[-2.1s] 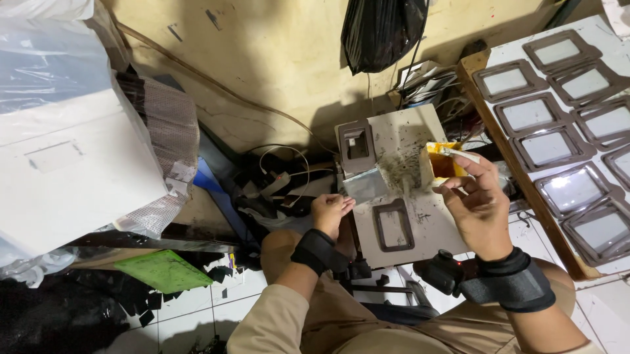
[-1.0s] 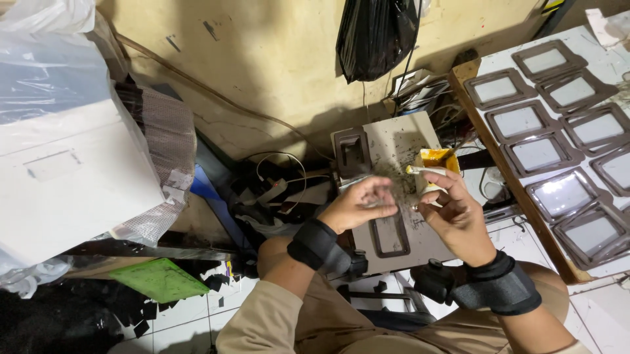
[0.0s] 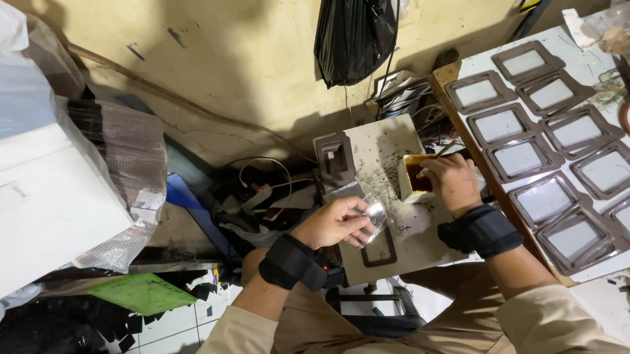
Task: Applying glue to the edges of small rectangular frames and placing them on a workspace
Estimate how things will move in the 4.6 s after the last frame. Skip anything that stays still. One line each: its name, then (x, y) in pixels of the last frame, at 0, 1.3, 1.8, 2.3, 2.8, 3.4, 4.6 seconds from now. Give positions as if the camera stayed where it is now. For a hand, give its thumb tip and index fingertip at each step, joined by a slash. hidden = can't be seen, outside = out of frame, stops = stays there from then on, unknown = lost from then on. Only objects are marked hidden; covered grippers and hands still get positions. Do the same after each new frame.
clear plastic sheet: (364, 218) (389, 235) (389, 231) (382, 225) (379, 205) (381, 210) (375, 199)
white glue applicator stick: (429, 171) (418, 209) (414, 215) (415, 224) (434, 213) (432, 202) (419, 236)
left hand: (367, 222)/(373, 213) (384, 243)/(388, 238) (383, 241)/(389, 239) (378, 236)/(386, 232) (374, 218)/(380, 206) (387, 221)/(385, 200) (380, 205)/(376, 191)
right hand: (425, 174)/(424, 166) (418, 220)/(410, 196) (415, 223)/(405, 202) (419, 234)/(409, 213) (440, 226)/(435, 203) (437, 205)/(437, 193) (420, 239)/(415, 229)

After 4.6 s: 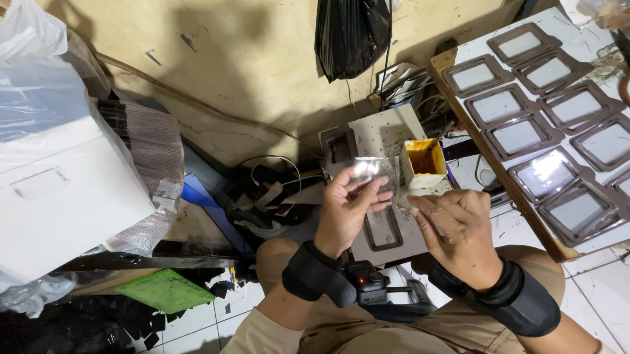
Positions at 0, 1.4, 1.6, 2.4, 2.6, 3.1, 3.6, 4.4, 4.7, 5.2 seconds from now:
clear plastic sheet: (374, 180) (378, 192) (378, 189) (376, 183) (373, 182) (350, 173) (355, 186) (380, 197) stops
white glue applicator stick: (414, 206) (421, 180) (419, 182) (413, 205) (409, 211) (443, 159) (434, 158) (421, 165) (413, 169) (414, 184)
left hand: (378, 183)/(374, 171) (383, 191)/(370, 194) (381, 189)/(369, 193) (377, 184)/(364, 188) (374, 182)/(362, 184) (353, 179)/(347, 171) (360, 182)/(355, 176) (379, 197)/(378, 181) stops
right hand: (415, 209)/(410, 200) (423, 187)/(423, 178) (423, 189)/(422, 182) (416, 210)/(412, 200) (414, 216)/(409, 207) (445, 165)/(443, 156) (432, 163)/(430, 155) (426, 169)/(424, 154) (418, 172)/(415, 158) (419, 186)/(413, 174)

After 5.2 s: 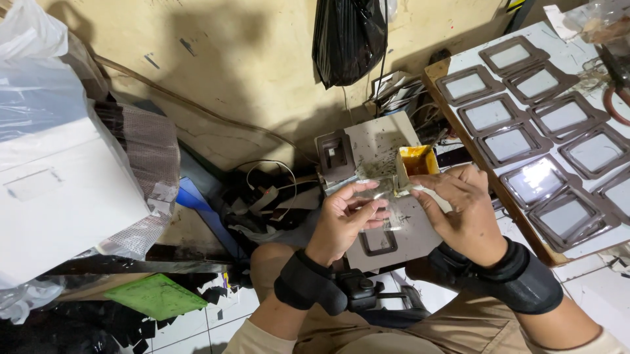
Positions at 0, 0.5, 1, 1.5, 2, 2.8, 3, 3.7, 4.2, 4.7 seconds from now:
clear plastic sheet: (378, 204) (372, 194) (369, 192) (358, 205) (361, 208) (368, 207) (372, 215) (380, 219) (381, 225) (378, 230)
white glue applicator stick: (411, 190) (409, 208) (423, 215) (453, 203) (445, 187) (436, 195) stops
left hand: (379, 205)/(379, 184) (374, 198)/(372, 178) (368, 195)/(367, 179) (363, 202)/(357, 189) (362, 205)/(357, 191) (370, 205)/(368, 196) (375, 209)/(375, 200) (367, 213)/(374, 211) (369, 225)/(366, 223) (365, 232)/(363, 232)
right hand: (416, 192)/(410, 180) (414, 209)/(406, 199) (431, 225)/(427, 211) (446, 202)/(451, 198) (445, 201)/(445, 200) (412, 210)/(415, 205) (383, 227)/(392, 209) (390, 226)/(399, 225) stops

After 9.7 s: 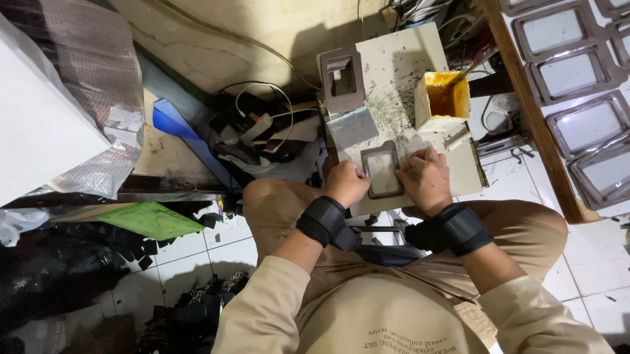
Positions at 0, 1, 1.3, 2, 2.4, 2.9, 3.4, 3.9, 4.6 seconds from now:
left hand: (365, 179)/(365, 181) (370, 180)/(369, 159) (372, 187)/(369, 159) (371, 196)/(365, 158) (371, 196)/(365, 157) (372, 196)/(365, 156) (370, 185)/(369, 158) (366, 160)/(359, 162) (366, 159)/(357, 163)
right hand: (396, 173)/(404, 172) (400, 176)/(400, 160) (401, 181)/(400, 159) (378, 196)/(397, 143) (398, 194)/(418, 137) (393, 198)/(416, 143) (404, 196)/(418, 146) (386, 166)/(406, 133) (378, 161)/(399, 125)

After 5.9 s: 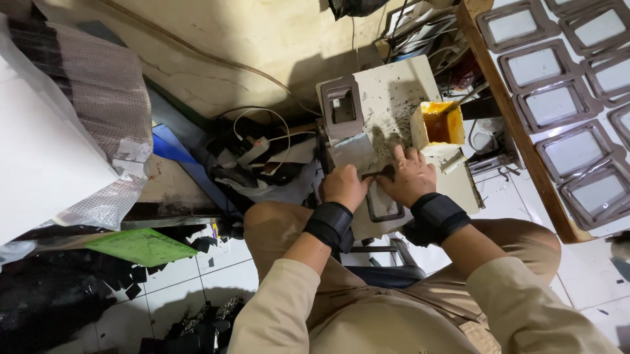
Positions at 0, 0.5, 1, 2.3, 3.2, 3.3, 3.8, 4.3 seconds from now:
clear plastic sheet: (383, 199) (383, 199) (383, 199) (383, 199) (387, 195) (390, 194) (401, 191) (409, 176)
brown rectangular frame: (383, 196) (383, 196) (383, 196) (383, 196) (386, 191) (389, 190) (400, 187) (409, 172)
left hand: (371, 179)/(354, 183) (362, 181)/(354, 189) (364, 193)/(354, 188) (368, 199)/(360, 169) (365, 180)/(361, 164) (367, 179)/(363, 163) (377, 175)/(373, 153) (379, 177)/(376, 152)
right hand: (379, 177)/(399, 146) (396, 176)/(406, 145) (399, 193)/(402, 159) (383, 214)/(391, 170) (402, 183)/(403, 168) (405, 181)/(406, 168) (417, 175)/(418, 162) (427, 161)/(429, 150)

